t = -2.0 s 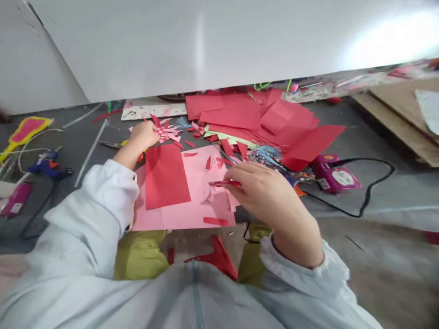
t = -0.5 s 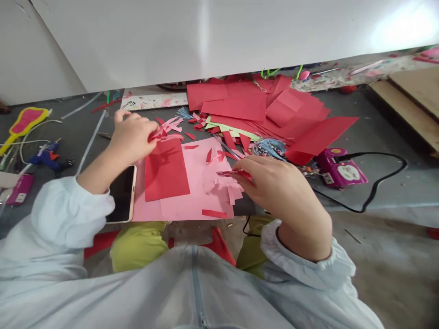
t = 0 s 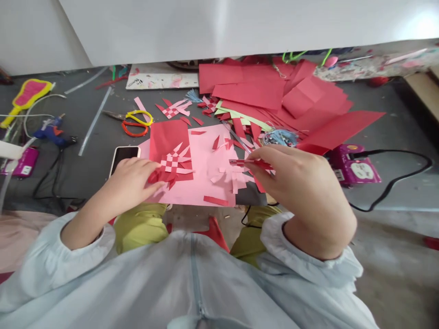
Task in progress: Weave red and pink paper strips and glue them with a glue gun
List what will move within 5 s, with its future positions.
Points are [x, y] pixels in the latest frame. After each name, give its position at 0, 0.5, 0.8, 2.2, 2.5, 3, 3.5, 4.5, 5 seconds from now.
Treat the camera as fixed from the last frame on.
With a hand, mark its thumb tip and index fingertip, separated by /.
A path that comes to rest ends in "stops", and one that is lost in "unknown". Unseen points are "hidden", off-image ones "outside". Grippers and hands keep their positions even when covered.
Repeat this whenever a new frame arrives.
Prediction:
red and pink woven paper piece: [239, 163] [238, 164] [236, 166] [231, 163] [226, 166] [228, 163] [232, 163] [243, 164] [239, 159]
red and pink woven paper piece: [173, 162] [174, 161] [174, 164] [198, 155] stops
red and pink woven paper piece: [170, 111] [170, 111] [170, 111] hidden [172, 107] [169, 91] [181, 105] [188, 170] [189, 171]
left hand: [163, 182]/[162, 173] [169, 176]/[172, 173] [167, 172]/[172, 159] unknown
right hand: [254, 162]/[254, 170] [255, 163]/[253, 170] [255, 163]/[251, 170] [245, 162]/[242, 168] [239, 165]/[237, 170] [244, 162]/[239, 168] [247, 162]/[244, 168] [261, 166]/[258, 170] [255, 162]/[251, 166]

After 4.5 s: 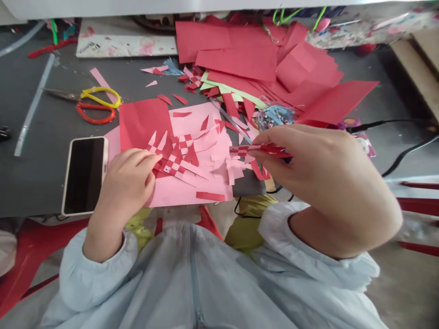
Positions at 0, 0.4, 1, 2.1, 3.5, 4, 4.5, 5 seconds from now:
red and pink woven paper piece: [240, 151] [235, 144] [236, 138] [233, 141] [221, 137] [213, 128] [210, 151] [211, 151]
red and pink woven paper piece: [155, 152] [153, 154] [152, 155] [127, 136] [177, 167] stops
left hand: [149, 170]/[164, 159] [151, 163]/[151, 169] [143, 160]/[140, 153] [132, 149]/[133, 144] [158, 161]/[172, 158] [162, 158]/[169, 158] [166, 159]/[171, 158] [166, 159]/[170, 161]
right hand: [264, 151]/[259, 156] [255, 147]/[250, 152] [256, 139]/[241, 142] [250, 144]/[239, 143] [235, 133]/[228, 137] [236, 124]/[223, 133] [225, 158]/[224, 165] [229, 156]/[220, 157]

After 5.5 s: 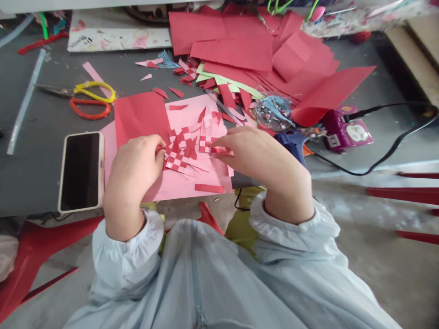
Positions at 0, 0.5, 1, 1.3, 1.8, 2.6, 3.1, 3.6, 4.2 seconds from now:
red and pink woven paper piece: [174, 161] [175, 160] [176, 157] [180, 154] hidden hidden hidden hidden hidden
blue hot glue gun: [292, 143] [292, 143] [292, 143] [292, 143] [292, 143] [304, 138] [301, 136] [306, 134] [373, 118]
left hand: [159, 152]/[163, 153] [159, 152]/[163, 153] [178, 168]/[174, 151] [179, 158]/[178, 141] [207, 151]/[207, 145] [212, 137]/[210, 138] [224, 133]/[220, 135] [223, 133]/[219, 135] [211, 133]/[209, 135]
right hand: [218, 151]/[212, 151] [230, 139]/[227, 150] [251, 137]/[245, 151] [271, 138]/[259, 148] unknown

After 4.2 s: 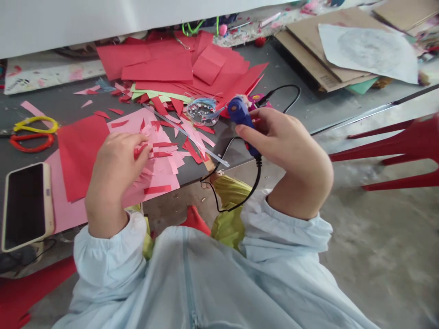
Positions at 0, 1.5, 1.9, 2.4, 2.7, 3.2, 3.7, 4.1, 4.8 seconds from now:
blue hot glue gun: [241, 113] [249, 104] [212, 113] [186, 127] [188, 129] [195, 131] [229, 97] [259, 82] [268, 79]
light blue tassel: [218, 112] [203, 124] [168, 141] [156, 145] [141, 136] [119, 134] [115, 135] [131, 117] [191, 91]
left hand: [147, 147]/[150, 147] [124, 158]/[128, 156] [154, 155]/[149, 149] [157, 149]/[153, 158] [134, 144]/[136, 150] [117, 142]/[122, 149] [118, 141]/[118, 148] [129, 125]/[127, 137] [178, 97]/[178, 96]
right hand: [236, 132]/[241, 130] [245, 119]/[248, 132] [212, 131]/[217, 142] [181, 151]/[202, 158] [186, 152]/[204, 157] [192, 154]/[211, 157] [218, 113]/[228, 128] [243, 97]/[249, 114] [251, 103]/[262, 111]

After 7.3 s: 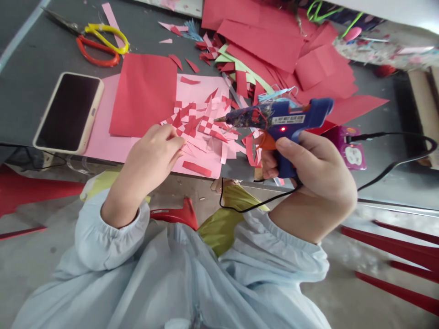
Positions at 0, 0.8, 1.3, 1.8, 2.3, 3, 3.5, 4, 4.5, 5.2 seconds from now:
red and pink woven paper piece: [180, 142] [184, 145] [183, 146] [184, 146] [183, 147] [186, 147] [184, 150] stops
blue hot glue gun: [285, 120] [289, 123] [277, 124] [273, 126] [277, 128] [276, 129] [276, 131] [265, 141] [237, 148] [236, 150]
left hand: [178, 150]/[182, 150] [185, 154]/[184, 156] [182, 152]/[180, 154] [184, 154]/[180, 150] [182, 154]/[184, 150] [186, 145]/[182, 150] [190, 150]/[186, 156] [180, 151]/[180, 154] stops
right hand: [265, 141]/[278, 156] [275, 144]/[279, 159] [268, 145]/[270, 160] [264, 147]/[269, 162] [267, 148]/[271, 164] [266, 150]/[273, 166] [265, 149]/[271, 169] [254, 161]/[266, 179] [229, 170]/[244, 178] [227, 167]/[248, 187]

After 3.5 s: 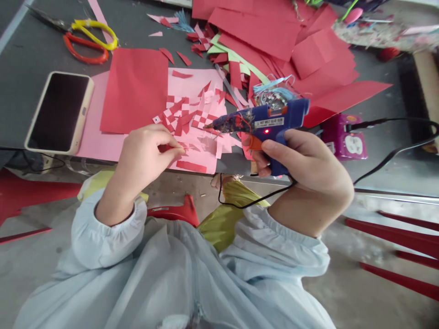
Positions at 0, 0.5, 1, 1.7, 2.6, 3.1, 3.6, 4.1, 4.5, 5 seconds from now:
blue hot glue gun: [268, 122] [257, 134] [230, 142] [229, 144] [230, 145] [224, 143] [227, 142] [261, 140] [278, 133] [283, 137]
left hand: [183, 147]/[180, 153] [174, 148]/[174, 151] [176, 151]/[174, 154] [176, 151]/[175, 155] [176, 150]/[174, 155] [176, 150]/[175, 154] [175, 150]/[173, 155] [171, 156]/[174, 158] [174, 156]/[179, 159] [173, 159]/[180, 164]
right hand: [257, 142]/[265, 162] [246, 155]/[260, 172] [221, 165]/[239, 173] [220, 162]/[242, 181] [219, 162]/[247, 180] [218, 160]/[238, 172] [219, 160]/[243, 172] [250, 155]/[269, 179] [263, 151]/[282, 179] [268, 157]/[288, 184]

